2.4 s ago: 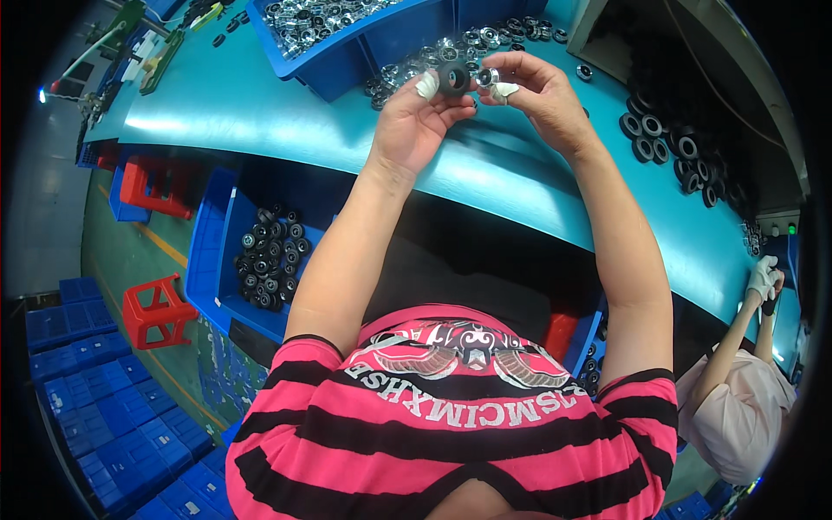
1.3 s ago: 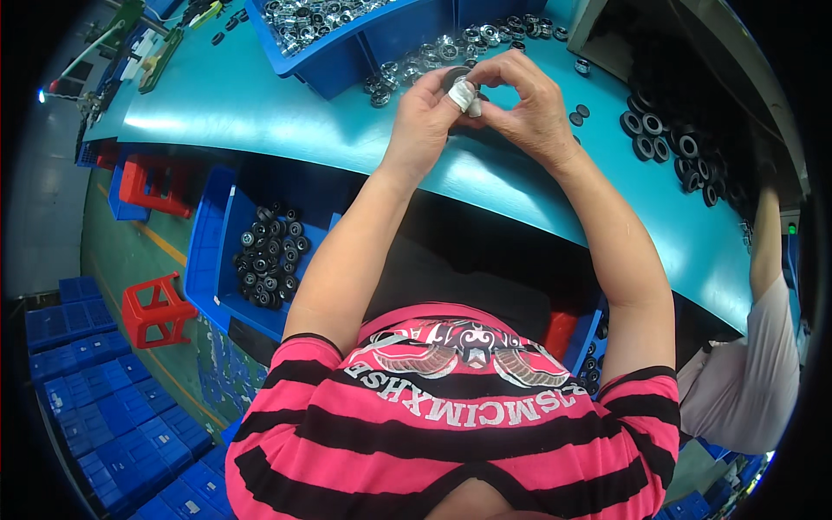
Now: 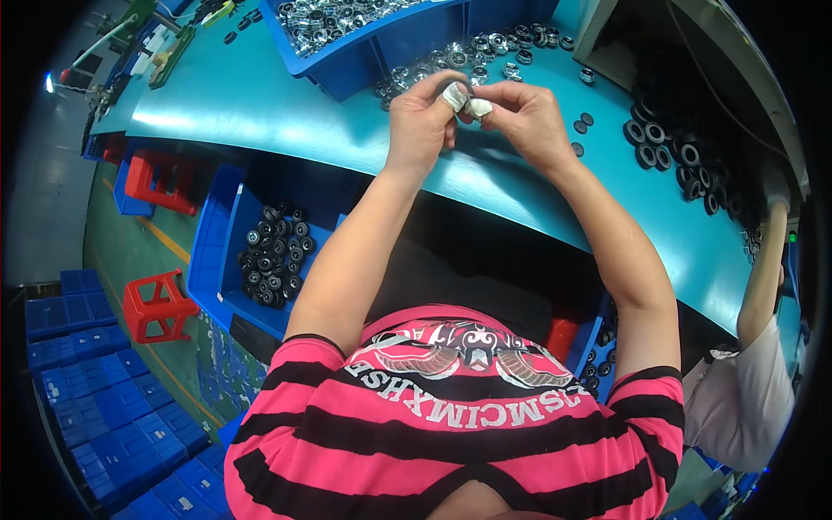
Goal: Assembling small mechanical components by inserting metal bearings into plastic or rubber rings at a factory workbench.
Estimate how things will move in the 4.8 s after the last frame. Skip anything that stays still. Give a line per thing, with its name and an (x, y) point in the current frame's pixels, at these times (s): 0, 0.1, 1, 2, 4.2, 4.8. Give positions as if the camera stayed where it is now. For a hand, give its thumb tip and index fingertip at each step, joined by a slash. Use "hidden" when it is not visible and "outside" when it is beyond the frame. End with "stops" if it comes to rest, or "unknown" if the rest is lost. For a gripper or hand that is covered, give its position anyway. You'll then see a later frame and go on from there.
black rubber ring: (451, 91) (454, 88) (477, 94) (467, 98) hidden hidden
black rubber ring: hidden hidden hidden hidden (618, 93) (479, 99)
left hand: (463, 88)/(467, 79) (462, 85)/(469, 74) (480, 118)/(480, 76) (473, 104)/(475, 79) (471, 119)/(470, 81) (493, 122)/(482, 74)
right hand: (473, 109)/(468, 95) (478, 105)/(470, 92) (483, 101)/(476, 90) (488, 104)/(478, 90) (614, 100)/(616, 75) (489, 122)/(478, 55)

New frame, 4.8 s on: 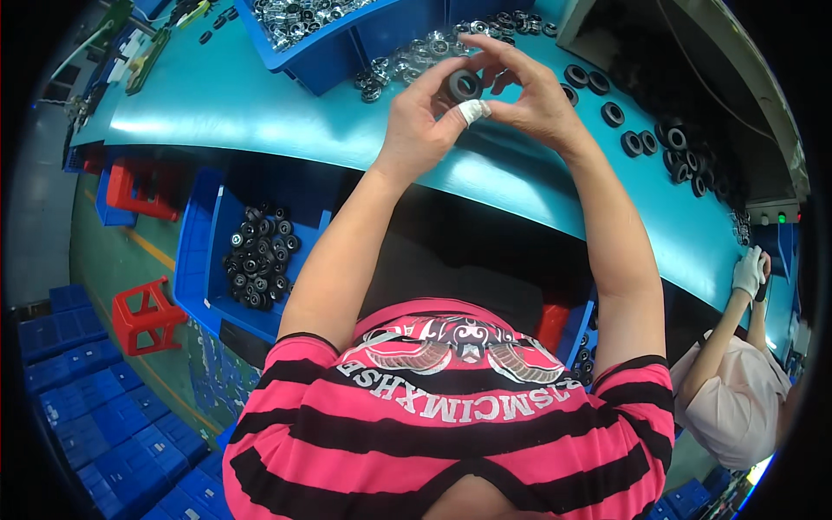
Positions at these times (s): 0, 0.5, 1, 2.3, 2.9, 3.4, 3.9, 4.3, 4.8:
black rubber ring: (464, 86) (446, 82) (447, 84) (439, 79) (447, 81) (444, 90) (435, 87) (445, 86) (437, 87)
shiny metal bearing: hidden hidden (471, 77) (462, 79) (462, 84) (452, 93) (442, 89) (447, 88) (439, 88)
left hand: (479, 109)/(466, 61) (465, 105)/(449, 62) (464, 107)/(452, 62) (453, 96)/(446, 59) (457, 96)/(456, 64) (448, 87)/(459, 69) (441, 86)/(450, 72) (454, 89)/(461, 73) (448, 87)/(452, 71)
right hand: (475, 110)/(463, 42) (468, 113)/(460, 92) (474, 96)/(469, 70) (479, 91)/(465, 59) (464, 97)/(463, 71) (461, 97)/(460, 85) (465, 94)/(454, 68) (470, 101)/(455, 79) (457, 108)/(446, 82)

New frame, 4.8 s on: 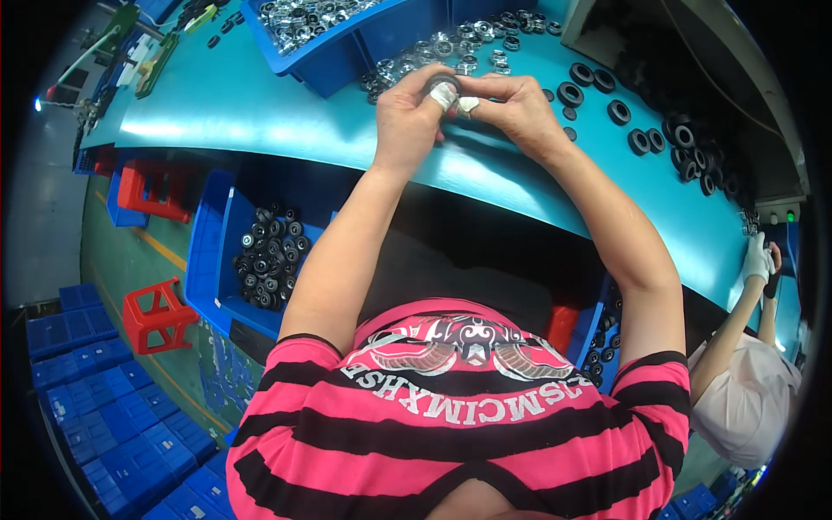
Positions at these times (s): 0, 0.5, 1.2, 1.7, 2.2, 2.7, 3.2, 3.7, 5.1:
black rubber ring: (442, 88) (451, 80) (467, 90) (457, 85) (450, 86) (460, 91) (466, 92) (451, 95) hidden
shiny metal bearing: (443, 90) (451, 81) (467, 91) (459, 87) (452, 87) (461, 92) (468, 92) (451, 95) hidden
black rubber ring: (581, 74) (581, 74) (581, 74) (581, 74) (581, 74) (581, 74) (581, 74) (581, 74) (484, 80)
left hand: (452, 88)/(456, 73) (459, 97)/(457, 63) (467, 112)/(467, 65) (463, 97)/(462, 66) (464, 101)/(463, 67) (472, 114)/(472, 75) (475, 116)/(474, 78) (471, 112)/(459, 77) (495, 102)/(483, 63)
right hand: (462, 109)/(451, 84) (475, 89)/(462, 73) (475, 94)/(461, 80) (479, 93)/(466, 76) (477, 88)/(465, 75) (485, 89)/(471, 77) (481, 88)/(462, 86) (476, 90)/(462, 84) (494, 100)/(490, 51)

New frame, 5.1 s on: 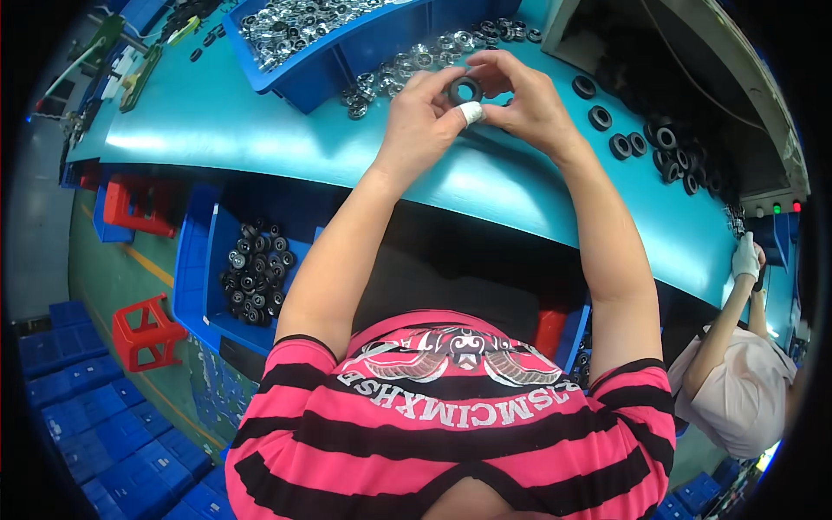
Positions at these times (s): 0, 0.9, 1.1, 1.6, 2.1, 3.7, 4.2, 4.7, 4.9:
black rubber ring: (465, 91) (423, 85) (426, 88) (431, 88) (438, 95) (436, 95) (438, 92) (427, 96) (434, 92)
shiny metal bearing: hidden (483, 77) (474, 75) (460, 81) (455, 91) (438, 98) (438, 93) hidden hidden
left hand: (477, 113)/(465, 74) (389, 72)/(445, 82) (394, 72)/(442, 79) (401, 77)/(442, 75) (437, 90)/(452, 71) (446, 94)/(452, 80) (440, 91)/(446, 71) (433, 94)/(441, 81) (439, 100)/(445, 76)
right hand: (475, 111)/(472, 62) (481, 90)/(480, 69) (475, 91)/(470, 64) (466, 99)/(462, 69) (466, 104)/(457, 80) (454, 109)/(446, 88) (464, 104)/(446, 84) stops

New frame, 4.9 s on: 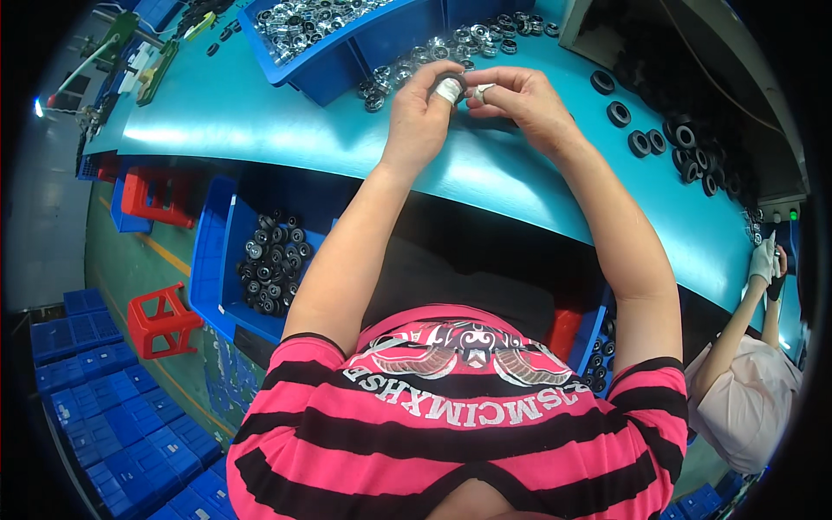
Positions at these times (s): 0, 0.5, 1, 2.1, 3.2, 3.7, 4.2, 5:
black rubber ring: (450, 86) (468, 93) (471, 91) (463, 83) hidden hidden hidden hidden
black rubber ring: (602, 82) (602, 82) (602, 82) (602, 82) (453, 95) stops
shiny metal bearing: hidden hidden hidden hidden hidden hidden (487, 83) (469, 90)
left hand: (454, 94)/(460, 70) (481, 115)/(479, 71) (481, 111)/(475, 66) (478, 107)/(468, 64) (451, 89)/(462, 65) (432, 94)/(451, 69) (470, 126)/(456, 80) (469, 121)/(454, 85)
right hand: (479, 94)/(460, 80) (471, 96)/(470, 86) (478, 91)/(470, 80) (489, 83)/(476, 67) (465, 113)/(459, 37) (475, 98)/(465, 71) (483, 97)/(479, 78) (471, 101)/(460, 81)

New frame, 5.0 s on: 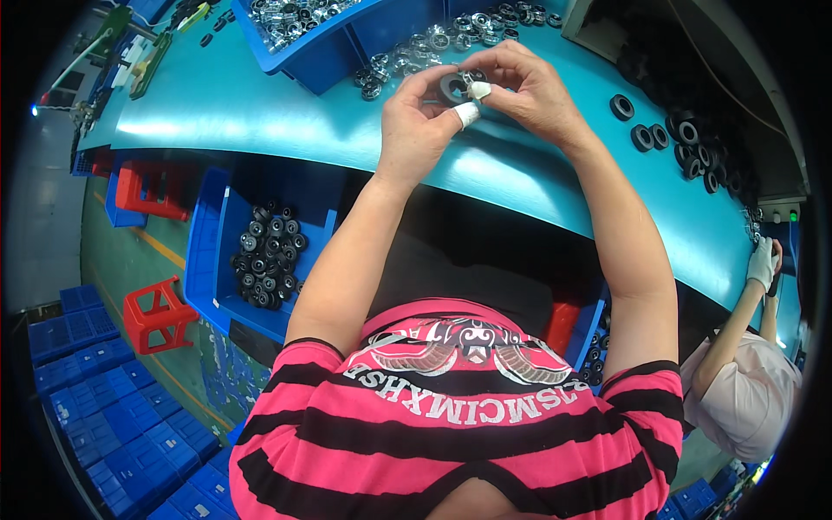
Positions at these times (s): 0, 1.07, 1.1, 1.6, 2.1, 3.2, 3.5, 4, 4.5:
shiny metal bearing: (473, 78) (468, 76) (469, 78) (473, 77) (495, 49) (452, 81) (441, 90) hidden hidden
left hand: (472, 110)/(458, 73) (449, 79)/(459, 60) (446, 77)/(460, 58) (454, 89)/(457, 59) (445, 93)/(456, 60) (461, 94)/(466, 71) (447, 87)/(452, 75) stops
right hand: (474, 90)/(463, 68) (475, 96)/(464, 66) (474, 97)/(463, 65) (475, 91)/(464, 63) (506, 59)/(491, 34) (462, 103)/(452, 76) (465, 104)/(452, 76) (457, 109)/(447, 84) (462, 103)/(450, 79)

